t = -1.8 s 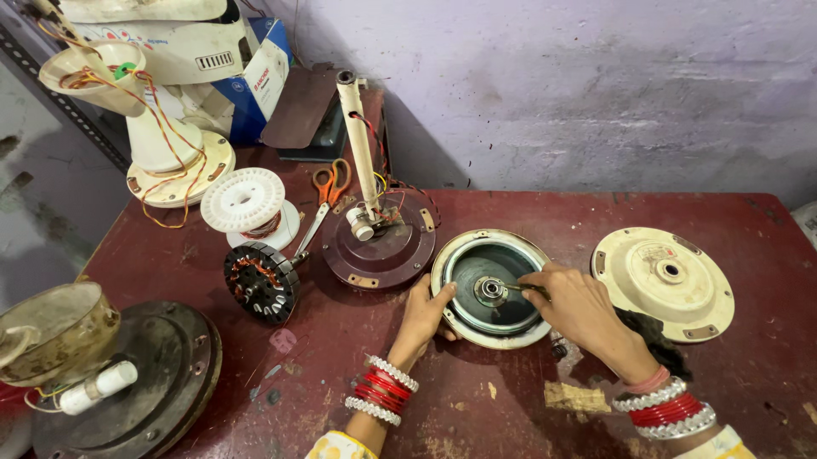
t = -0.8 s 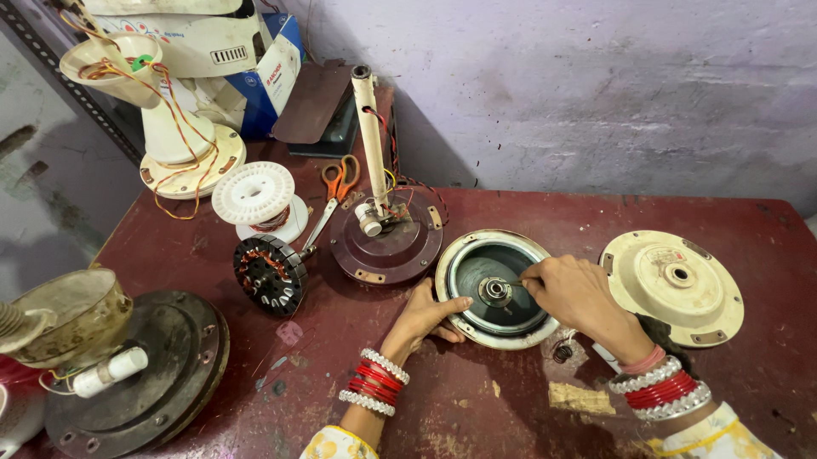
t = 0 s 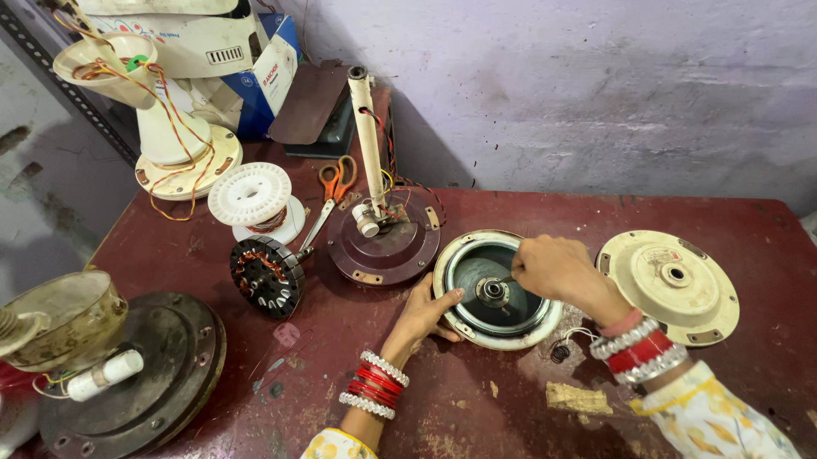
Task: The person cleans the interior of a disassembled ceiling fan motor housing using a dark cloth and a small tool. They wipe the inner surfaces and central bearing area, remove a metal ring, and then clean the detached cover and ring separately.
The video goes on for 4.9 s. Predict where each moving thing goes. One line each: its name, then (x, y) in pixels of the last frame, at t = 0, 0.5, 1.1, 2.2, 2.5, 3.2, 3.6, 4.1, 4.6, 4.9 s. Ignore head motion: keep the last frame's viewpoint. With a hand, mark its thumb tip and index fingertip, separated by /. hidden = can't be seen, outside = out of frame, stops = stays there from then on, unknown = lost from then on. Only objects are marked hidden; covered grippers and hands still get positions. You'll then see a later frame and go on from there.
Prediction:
small screwdriver: (513, 277) (516, 287) (519, 299) (532, 290) (534, 291) (525, 289) (521, 295) (510, 293) (511, 301) (510, 308)
left hand: (460, 290)/(451, 274) (461, 291)/(456, 277) (462, 291)/(454, 270) (446, 278)/(445, 281) (462, 290)/(450, 276) (461, 288)/(452, 274) (461, 288)/(452, 274) (461, 287)/(453, 274) (460, 292)/(453, 278) (458, 293)/(452, 276)
right hand: (522, 273)/(516, 273) (511, 270)/(510, 262) (524, 300)/(516, 290) (531, 293)/(529, 286) (534, 292)/(532, 287) (530, 289)/(527, 286) (526, 293)/(523, 290) (521, 284)/(520, 284) (518, 298)/(522, 301) (517, 320)/(515, 305)

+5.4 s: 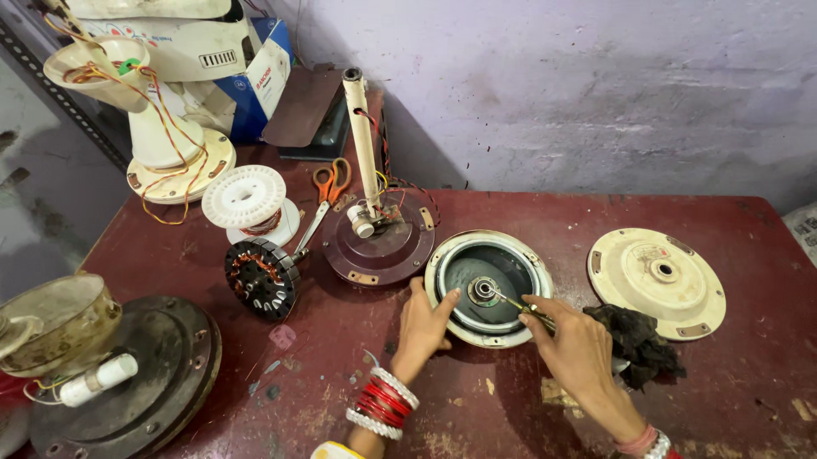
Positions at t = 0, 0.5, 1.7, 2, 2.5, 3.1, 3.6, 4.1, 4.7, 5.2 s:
small screwdriver: (527, 310) (518, 291) (521, 281) (520, 282) (519, 285) (523, 280) (516, 276) (504, 271) (489, 270) (509, 288)
left hand: (454, 295)/(429, 287) (471, 285)/(466, 268) (444, 281)/(439, 268) (464, 320)/(455, 315) (443, 291)/(422, 289) (451, 278)/(442, 276) (453, 282)/(449, 269) stops
right hand: (526, 318)/(530, 302) (512, 297)/(510, 282) (520, 290)/(517, 276) (519, 289)/(518, 273) (514, 291)/(511, 280) (519, 286)/(518, 277) (516, 281)/(512, 274) (513, 269)/(507, 264) (495, 252)/(491, 250) (516, 293)/(510, 285)

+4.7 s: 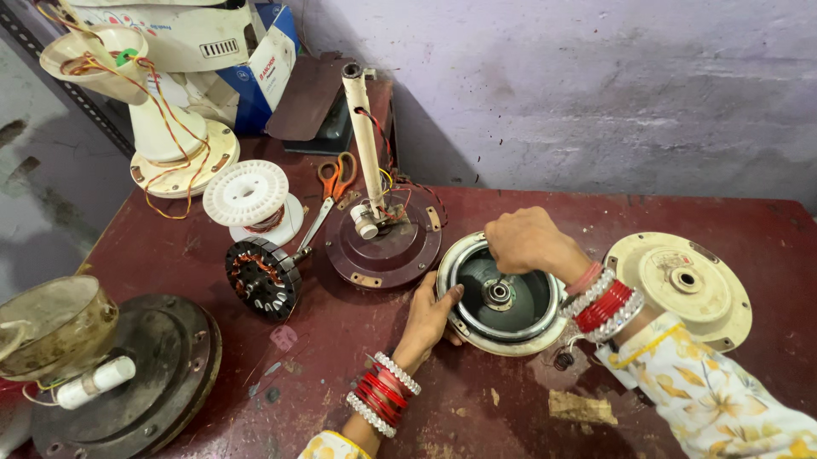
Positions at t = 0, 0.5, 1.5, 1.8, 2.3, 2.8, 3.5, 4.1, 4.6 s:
small screwdriver: (500, 277) (522, 297) (537, 298) (532, 298) (523, 295) (512, 280) (534, 285) (543, 305) (536, 304)
right hand: (508, 259)/(504, 256) (529, 303)/(523, 294) (547, 304)/(537, 289) (546, 305)/(533, 293) (541, 313)/(531, 298) (536, 283)/(533, 278) (540, 287)/(535, 283) (546, 310)/(538, 296) (548, 308)/(534, 300)

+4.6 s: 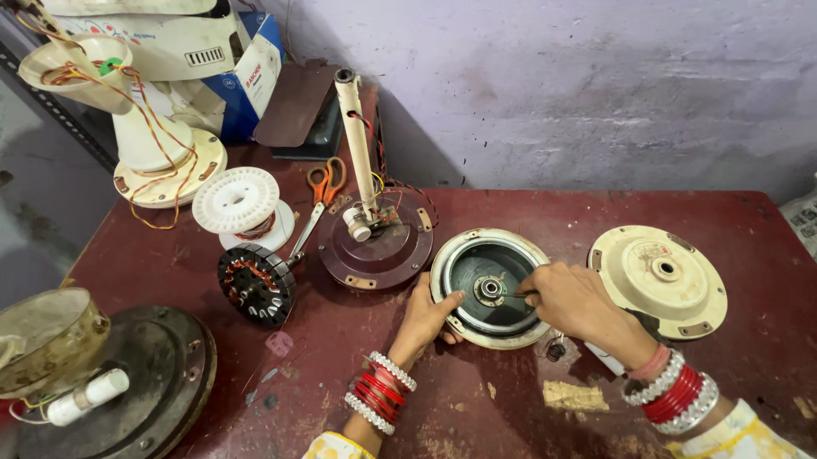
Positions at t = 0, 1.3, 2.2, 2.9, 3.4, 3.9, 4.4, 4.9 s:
small screwdriver: (523, 295) (513, 304) (510, 293) (514, 309) (526, 302) (518, 289) (515, 287) (506, 280)
right hand: (535, 297)/(522, 291) (523, 318)/(511, 295) (514, 304)/(511, 288) (518, 318)/(513, 305) (527, 307)/(524, 294) (520, 291)/(514, 279) (528, 294)/(516, 279) (523, 298)/(512, 286)

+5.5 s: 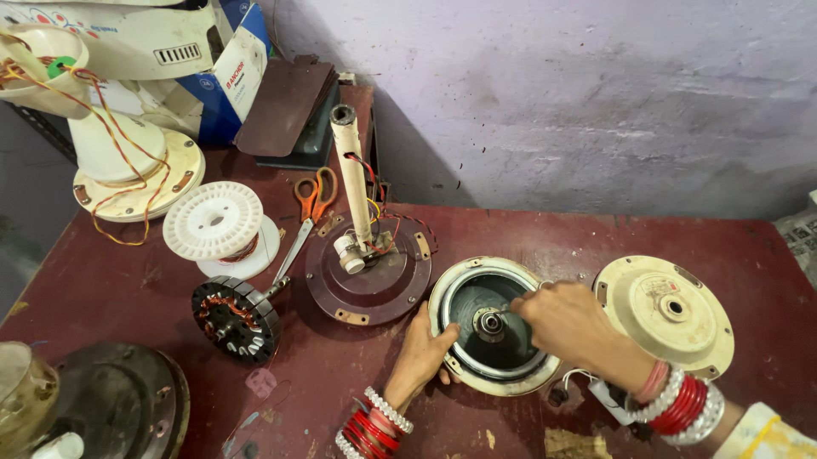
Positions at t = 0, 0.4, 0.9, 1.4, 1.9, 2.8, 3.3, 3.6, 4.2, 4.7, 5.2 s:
small screwdriver: (509, 310) (526, 314) (577, 312) (571, 355) (561, 387) (551, 405) (559, 403) (551, 387) (559, 392) (562, 389) (575, 377)
left hand: (458, 323)/(448, 306) (456, 319)/(450, 303) (436, 310)/(448, 305) (437, 312)/(449, 307) (437, 314)/(447, 302) (438, 312)/(450, 300) (438, 313)/(451, 304) (437, 315)/(449, 304) (438, 312)/(451, 303) (439, 314)/(449, 306) (450, 323)/(426, 315)
right hand: (550, 317)/(524, 307) (527, 317)/(520, 307) (594, 322)/(581, 301) (580, 375)/(568, 346) (582, 395)/(561, 379) (573, 432)/(553, 394) (585, 422)/(561, 391) (566, 390)/(568, 385) (576, 417)/(560, 382) (584, 410)/(560, 380) (588, 377)/(571, 369)

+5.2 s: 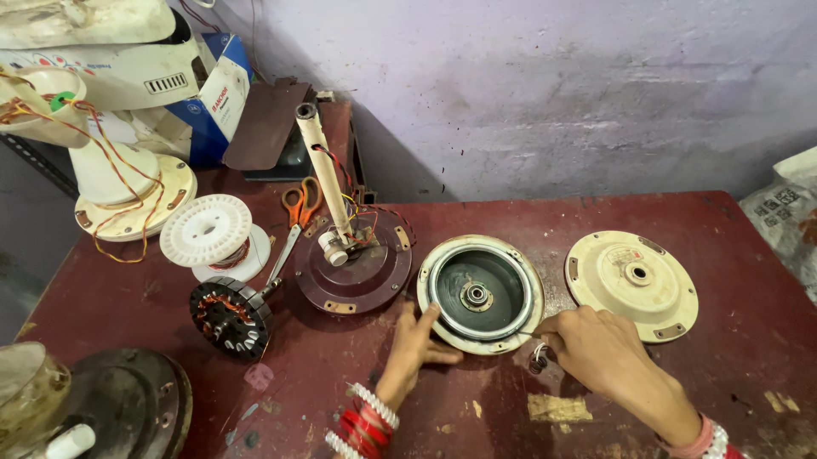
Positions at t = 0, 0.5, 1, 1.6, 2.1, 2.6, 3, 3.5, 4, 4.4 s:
small screwdriver: (537, 335) (539, 344) (537, 348) (527, 351) (523, 368) (495, 358) (500, 377) (493, 381) hidden hidden
left hand: (430, 305)/(409, 302) (425, 293)/(436, 288) (422, 293)/(433, 287) (438, 324)/(434, 316) (436, 332)/(436, 295) (442, 326)/(436, 294) (443, 325)/(442, 299) (434, 312)/(439, 298) (425, 304)/(428, 289) (424, 304)/(426, 288)
right hand: (550, 335)/(537, 332) (548, 358)/(534, 341) (544, 360)/(536, 340) (535, 357)/(529, 347) (533, 376)/(522, 356) (504, 372)/(496, 352) (508, 387)/(514, 374) (482, 349)/(492, 336) (447, 327)/(458, 323) (454, 315)/(462, 320)

